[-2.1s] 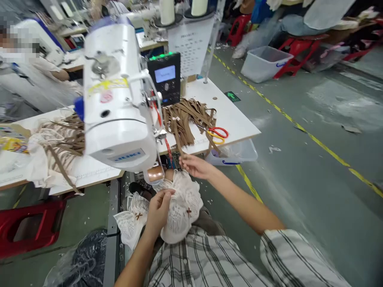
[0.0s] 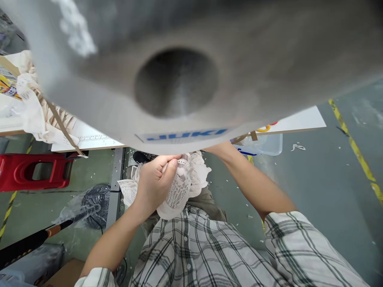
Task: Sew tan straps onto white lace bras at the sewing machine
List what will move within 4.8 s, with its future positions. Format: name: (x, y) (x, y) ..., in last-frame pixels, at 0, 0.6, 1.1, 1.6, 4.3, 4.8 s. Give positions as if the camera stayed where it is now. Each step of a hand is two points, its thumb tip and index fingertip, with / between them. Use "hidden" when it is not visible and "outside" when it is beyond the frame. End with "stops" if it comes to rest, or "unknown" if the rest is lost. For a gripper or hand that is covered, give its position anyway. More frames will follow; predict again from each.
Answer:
white lace bra: (178, 188) (179, 187) (184, 183) (187, 177) (183, 171) (184, 171)
left hand: (174, 160)/(180, 157) (177, 159)/(183, 157) (177, 162)/(181, 156) (174, 165)/(178, 159) (169, 158)/(172, 154) (168, 159)/(172, 153)

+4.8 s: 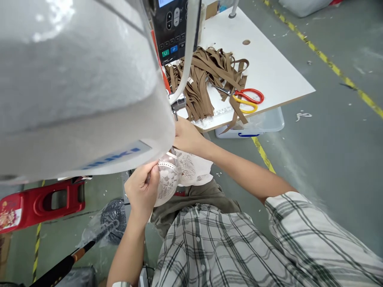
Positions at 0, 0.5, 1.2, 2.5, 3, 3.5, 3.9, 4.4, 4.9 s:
white lace bra: (172, 175) (169, 176) (167, 182) (178, 202) (198, 221) (194, 229) (190, 225) (187, 230) (176, 214)
tan strap: hidden (174, 153) (172, 161) (172, 200) hidden hidden hidden hidden hidden
tan strap: hidden hidden hidden hidden hidden (189, 95) (187, 124) (192, 175) (181, 182)
left hand: (154, 167)/(158, 161) (150, 168)/(155, 162) (157, 176)/(149, 175) (143, 184)/(131, 174) (192, 196)/(192, 197) (182, 194)/(183, 200) (175, 190)/(175, 196) (187, 197)/(184, 198) (172, 191)/(166, 206)
right hand: (165, 135)/(160, 134) (160, 138)/(161, 138) (175, 161)/(175, 162) (204, 203)/(208, 201) (207, 118)/(208, 123) (184, 80)/(187, 81) (192, 120)/(195, 121) (181, 186)/(175, 184) (186, 182)/(184, 182)

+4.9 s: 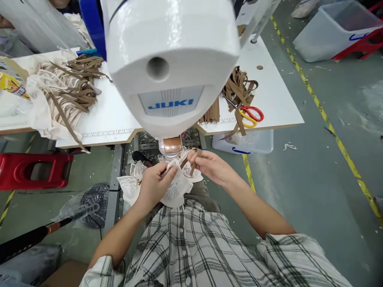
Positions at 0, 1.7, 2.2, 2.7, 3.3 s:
white lace bra: (174, 187) (174, 166) (176, 165) (179, 164) (180, 162)
left hand: (175, 168)/(167, 180) (169, 146)/(174, 145) (170, 146)/(175, 145) (171, 146)/(175, 144) (170, 149)/(174, 146)

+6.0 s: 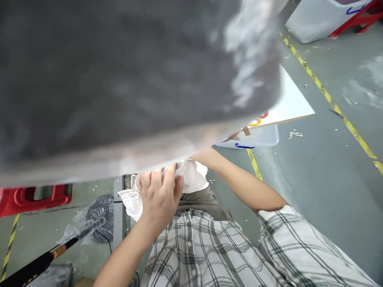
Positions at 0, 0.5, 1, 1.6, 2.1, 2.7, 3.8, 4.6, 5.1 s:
white lace bra: (186, 175) (180, 175) (175, 179) (172, 179) (192, 195) (191, 203) (185, 181) (174, 178) (195, 168)
white lace bra: (131, 202) (131, 202) (131, 202) (131, 202) (131, 202) (131, 202) (131, 202) (127, 213) (165, 265)
tan strap: hidden hidden hidden hidden (183, 177) (178, 218) (220, 135) hidden hidden
left hand: (178, 178)/(174, 160) (166, 175)/(156, 161) (151, 167)/(155, 168) (140, 163)/(146, 164) (176, 183)/(188, 184) (155, 240)/(155, 252) (163, 190)/(165, 178) (129, 207)/(130, 214) (165, 207)/(163, 202)

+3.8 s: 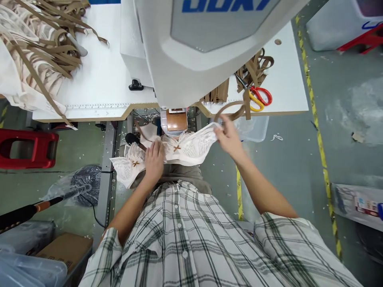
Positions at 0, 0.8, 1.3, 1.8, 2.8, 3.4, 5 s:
white lace bra: (183, 148) (169, 149) (193, 141) stops
white lace bra: (129, 166) (126, 166) (178, 173) (240, 159) (232, 165) (225, 140) (189, 111)
tan strap: hidden hidden hidden (218, 69) (203, 139) (206, 130) hidden
left hand: (159, 155)/(162, 145) (123, 168)/(123, 174) (165, 161)/(162, 159) (201, 146)/(197, 154) (204, 157)/(200, 154) (210, 143)/(214, 151) (177, 117)/(183, 118)
right hand: (216, 132)/(222, 116) (179, 159)/(179, 139) (171, 185)/(181, 184) (225, 57)/(227, 57) (213, 122)/(211, 119) (208, 126)/(192, 133) unknown

